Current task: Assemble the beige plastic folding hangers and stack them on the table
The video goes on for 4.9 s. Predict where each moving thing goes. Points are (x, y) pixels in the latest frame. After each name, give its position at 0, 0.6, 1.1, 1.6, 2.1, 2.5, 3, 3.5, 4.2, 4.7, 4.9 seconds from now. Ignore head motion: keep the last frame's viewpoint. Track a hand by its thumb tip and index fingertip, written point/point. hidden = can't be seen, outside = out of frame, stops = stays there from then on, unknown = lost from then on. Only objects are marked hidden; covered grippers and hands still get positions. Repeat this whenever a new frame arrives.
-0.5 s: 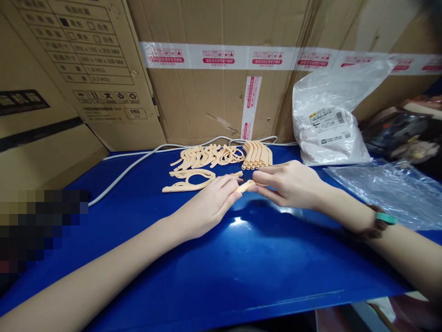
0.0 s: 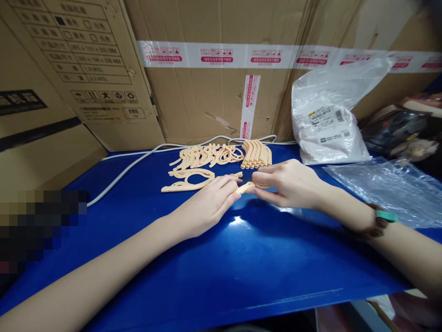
beige folding hanger: (243, 188) (240, 204) (241, 218) (245, 208) (243, 211) (244, 216) (240, 209) (242, 203) (248, 203) (243, 187) (244, 181)
left hand: (240, 194)/(247, 194) (248, 210)/(242, 206) (238, 202)/(249, 190) (235, 199)/(242, 187) (234, 197)/(241, 189) (237, 198)/(242, 192) (224, 195)/(243, 192) (222, 196)/(249, 190) (245, 219)/(249, 176) (239, 204)/(240, 171) (238, 199)/(237, 166)
right hand: (250, 192)/(263, 191) (260, 211)/(275, 211) (288, 247)/(291, 247) (282, 209)/(277, 222) (266, 235)/(276, 222) (273, 245)/(268, 224) (278, 216)/(274, 222) (259, 191)/(258, 195) (247, 191)/(240, 184) (251, 173)/(262, 184) (252, 166)/(255, 180)

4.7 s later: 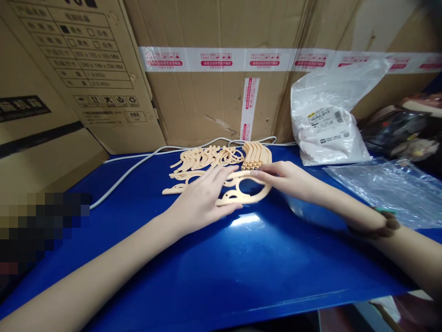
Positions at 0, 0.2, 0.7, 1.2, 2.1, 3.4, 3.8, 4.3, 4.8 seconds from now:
beige folding hanger: (243, 189) (244, 183) (242, 183) (240, 181) (192, 179) (192, 180) (192, 180) (188, 180) (188, 180)
left hand: (239, 206)/(240, 173) (238, 201)/(237, 168) (237, 202)/(237, 168) (233, 198)/(234, 167) (188, 189)/(187, 166) (190, 189)/(187, 160) (190, 190)/(187, 161) (182, 168)/(176, 145) (211, 186)/(212, 168)
right hand: (251, 175)/(262, 185) (252, 168)/(255, 181) (251, 170)/(253, 182) (253, 163)/(250, 180) (244, 201)/(238, 192) stops

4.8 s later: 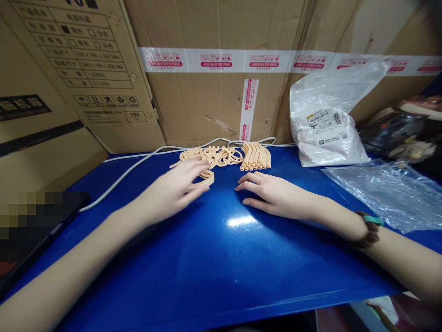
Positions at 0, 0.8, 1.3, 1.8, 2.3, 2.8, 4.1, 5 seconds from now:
beige hanger hook: hidden (235, 154) (233, 152) (232, 141) (236, 142) (232, 191) (231, 194) (241, 201)
beige curved hanger arm: hidden hidden hidden hidden hidden hidden (251, 217) (232, 241)
left hand: (209, 186)/(211, 168) (229, 215)/(236, 205) (228, 216)/(235, 205) (228, 213)/(236, 205) (237, 198)/(238, 196) (232, 190)/(230, 205) (234, 191)/(232, 202) (248, 216)/(243, 210)
right hand: (244, 201)/(237, 193) (253, 163)/(252, 165) (236, 155)/(237, 158) (240, 146)/(240, 148) (244, 147)/(246, 153) (238, 196)/(236, 197) (262, 236)/(246, 246) (244, 197)/(242, 195)

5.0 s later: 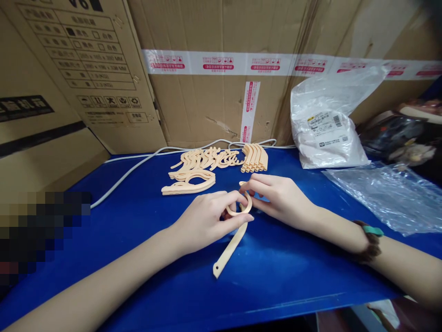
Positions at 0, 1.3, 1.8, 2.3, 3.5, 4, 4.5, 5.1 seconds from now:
beige hanger hook: (243, 203) (246, 183) (250, 175) (253, 175) (251, 176) stops
beige curved hanger arm: (234, 243) (228, 210) (215, 201) (216, 200) (218, 197) stops
left hand: (250, 217)/(245, 212) (233, 210)/(240, 205) (231, 205)/(237, 205) (232, 207)/(239, 205) (233, 204)/(243, 199) (229, 206)/(241, 201) (225, 207)/(240, 201) (222, 208)/(239, 203)
right hand: (246, 199)/(244, 196) (244, 189)/(243, 187) (248, 180)/(250, 180) (247, 184)/(250, 177) (247, 187)/(250, 178) (247, 187)/(251, 179) (245, 188)/(253, 179) (244, 190)/(249, 180)

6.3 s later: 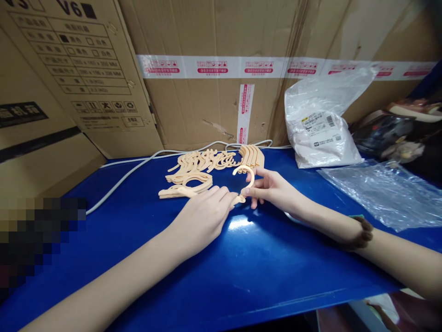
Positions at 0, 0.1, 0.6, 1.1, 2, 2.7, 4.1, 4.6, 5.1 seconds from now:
beige hanger hook: (247, 180) (246, 179) (230, 177) (230, 181) (227, 179) (225, 178) (229, 183) stops
beige curved hanger arm: (209, 198) (206, 203) (218, 220) (216, 223) (212, 218) (208, 219) stops
beige curved hanger arm: hidden hidden (261, 156) (260, 155) (254, 163) (250, 190) (254, 203) stops
left hand: (231, 205)/(234, 206) (232, 205)/(237, 205) (242, 200)/(233, 204) (238, 202)/(236, 204) (230, 198)/(232, 198) (230, 196)/(230, 198) (233, 196)/(234, 201) stops
right hand: (238, 193)/(248, 184) (237, 195)/(245, 185) (271, 147)/(274, 158) (253, 153)/(262, 155) (254, 166)/(252, 167) (244, 190)/(239, 194) (240, 210)/(239, 207) stops

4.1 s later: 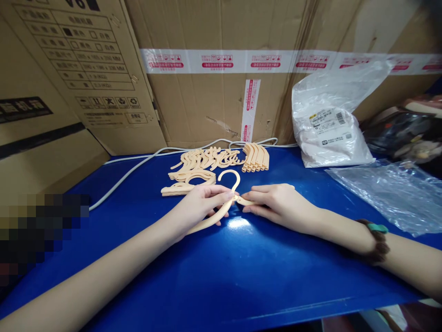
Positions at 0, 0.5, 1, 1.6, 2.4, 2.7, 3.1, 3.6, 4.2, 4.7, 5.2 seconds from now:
left hand: (238, 194)/(239, 200) (240, 198)/(239, 201) (239, 197)/(236, 201) (236, 197)/(234, 201) (237, 198)/(243, 200) (238, 199)/(241, 204) (238, 199)/(237, 202) (238, 197)/(242, 201) (239, 200)/(241, 204) (239, 203)/(241, 205) (236, 200)/(228, 225)
right hand: (245, 209)/(244, 207) (245, 211)/(243, 206) (244, 212)/(242, 207) (243, 210)/(242, 208) (244, 212)/(244, 208) (245, 213)/(243, 207) (243, 215)/(241, 210) (244, 214)/(246, 209) (244, 214)/(243, 209) (244, 214)/(241, 214) (243, 211)/(254, 211)

